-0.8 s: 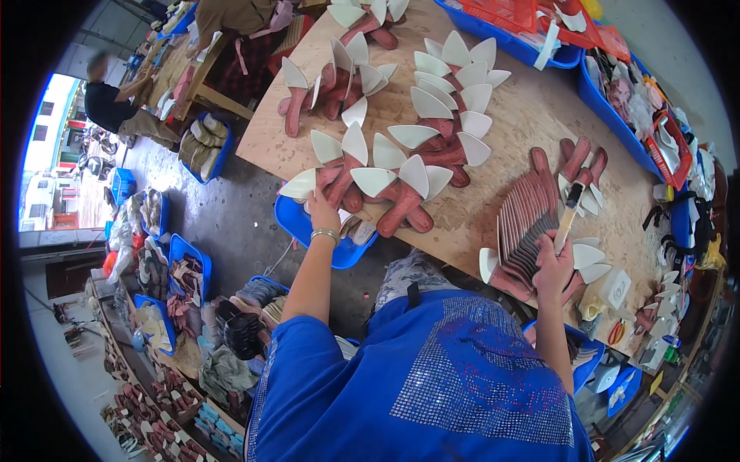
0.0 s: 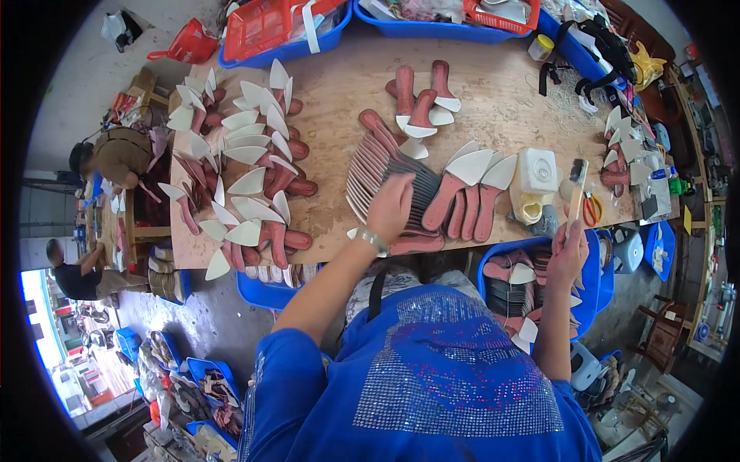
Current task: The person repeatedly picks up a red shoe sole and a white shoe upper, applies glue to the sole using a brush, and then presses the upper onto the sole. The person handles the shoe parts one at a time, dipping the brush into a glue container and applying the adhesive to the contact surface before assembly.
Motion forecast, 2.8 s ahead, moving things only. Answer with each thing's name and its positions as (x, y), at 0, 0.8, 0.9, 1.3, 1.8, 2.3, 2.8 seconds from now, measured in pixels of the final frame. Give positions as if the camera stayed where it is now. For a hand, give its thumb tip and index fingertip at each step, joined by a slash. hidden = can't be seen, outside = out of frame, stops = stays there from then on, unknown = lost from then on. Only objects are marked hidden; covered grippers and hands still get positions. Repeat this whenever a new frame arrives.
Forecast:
wooden-handled glue brush: (575, 196) (572, 265) (567, 265) (566, 241) (539, 221) (536, 219) (507, 223)
red shoe sole with white pointed toe: (422, 113) (417, 115) (419, 112) (429, 83) (454, 202) (477, 212) (489, 223)
left hand: (410, 188)/(412, 176) (406, 122)/(426, 115) (406, 117)/(422, 111) (440, 105)/(432, 81) (449, 227)/(464, 210) (475, 238)/(480, 222) (484, 247)/(490, 235)
right hand: (578, 221)/(566, 207) (566, 287)/(560, 277) (564, 286)/(557, 276) (563, 261)/(557, 252) (542, 232)/(544, 231) (539, 230)/(541, 233) (518, 244)/(521, 241)

